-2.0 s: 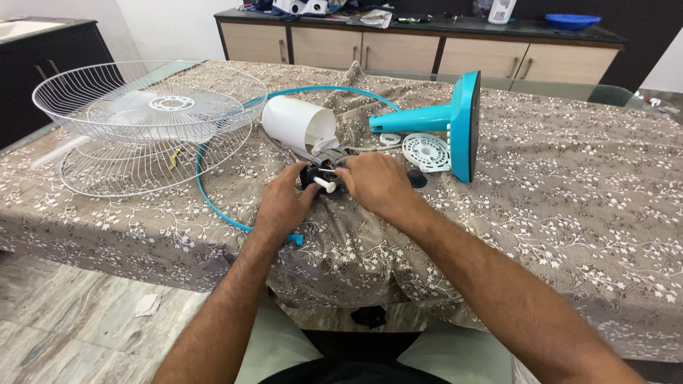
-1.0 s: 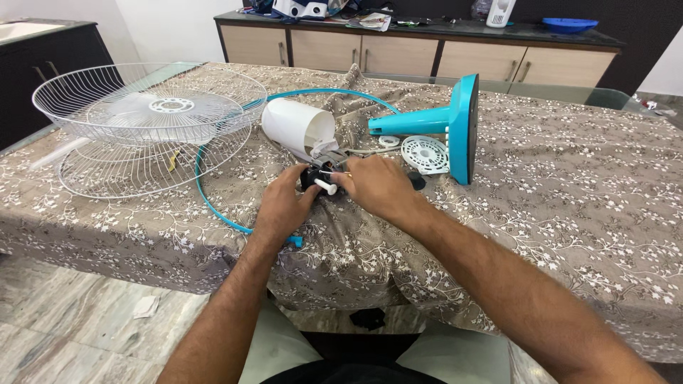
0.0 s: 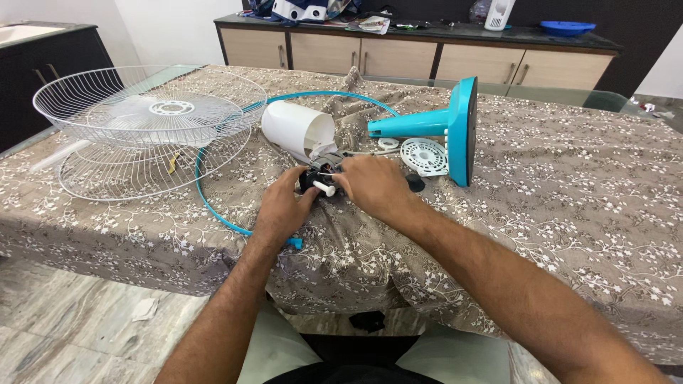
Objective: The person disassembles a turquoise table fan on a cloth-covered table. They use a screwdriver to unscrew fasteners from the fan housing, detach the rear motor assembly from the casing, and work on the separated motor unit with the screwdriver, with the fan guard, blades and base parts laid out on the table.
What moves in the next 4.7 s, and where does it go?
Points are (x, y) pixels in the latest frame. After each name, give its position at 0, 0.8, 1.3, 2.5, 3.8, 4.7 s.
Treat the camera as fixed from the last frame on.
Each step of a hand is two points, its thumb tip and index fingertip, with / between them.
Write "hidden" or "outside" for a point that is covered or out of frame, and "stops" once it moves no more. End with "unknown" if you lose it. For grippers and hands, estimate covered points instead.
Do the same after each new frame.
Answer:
yellow-handled screwdriver: (339, 176) (338, 175) (336, 173) (337, 175) (347, 177) (330, 164)
right hand: (335, 176)/(353, 177) (332, 177)/(353, 179) (330, 182)/(352, 175) (333, 176)/(351, 174) (344, 185)/(356, 175) (325, 173)/(333, 173)

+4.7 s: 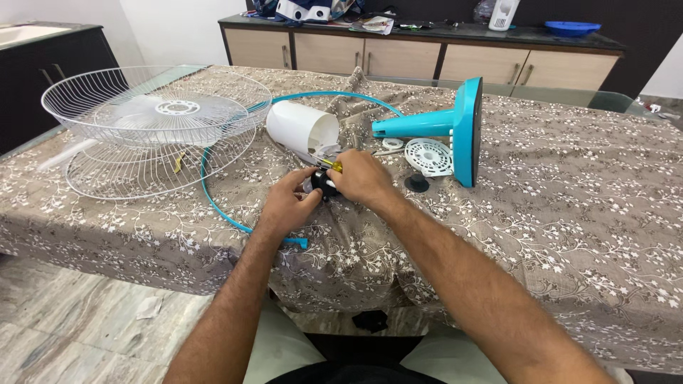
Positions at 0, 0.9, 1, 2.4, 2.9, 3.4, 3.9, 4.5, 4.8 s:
yellow-handled screwdriver: (334, 165) (333, 166) (335, 167) (332, 158) (352, 206) stops
left hand: (318, 193)/(314, 168) (318, 192)/(315, 167) (318, 193)/(316, 167) (319, 193)/(317, 168) (314, 211)/(312, 166) (317, 209)/(315, 166) (321, 204)/(316, 166) (323, 185)/(313, 172) (323, 184)/(312, 172)
right hand: (329, 174)/(337, 174) (333, 176)/(340, 173) (333, 174)/(340, 173) (331, 171)/(334, 165) (361, 207)/(364, 216) (358, 206)/(362, 213) (354, 206)/(360, 228) (348, 210)/(361, 213) (344, 209)/(362, 213)

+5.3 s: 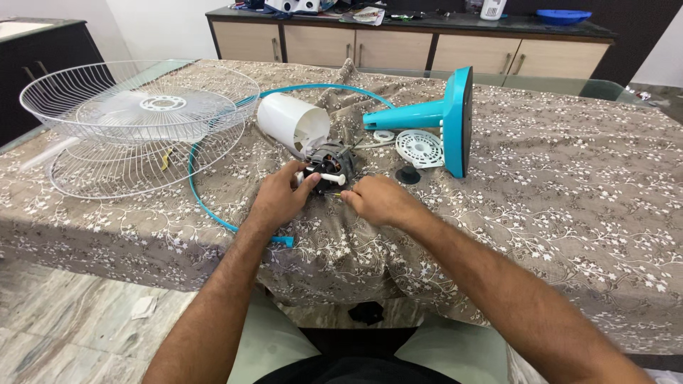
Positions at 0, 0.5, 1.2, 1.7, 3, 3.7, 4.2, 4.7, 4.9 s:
yellow-handled screwdriver: (340, 195) (345, 192) (344, 192) (341, 192) (344, 193) (332, 199) (324, 189) stops
right hand: (345, 197)/(361, 209) (337, 194)/(359, 206) (336, 198)/(359, 206) (335, 198)/(353, 197) (334, 203)/(353, 194) (325, 210)/(343, 208) (322, 193)/(330, 189) stops

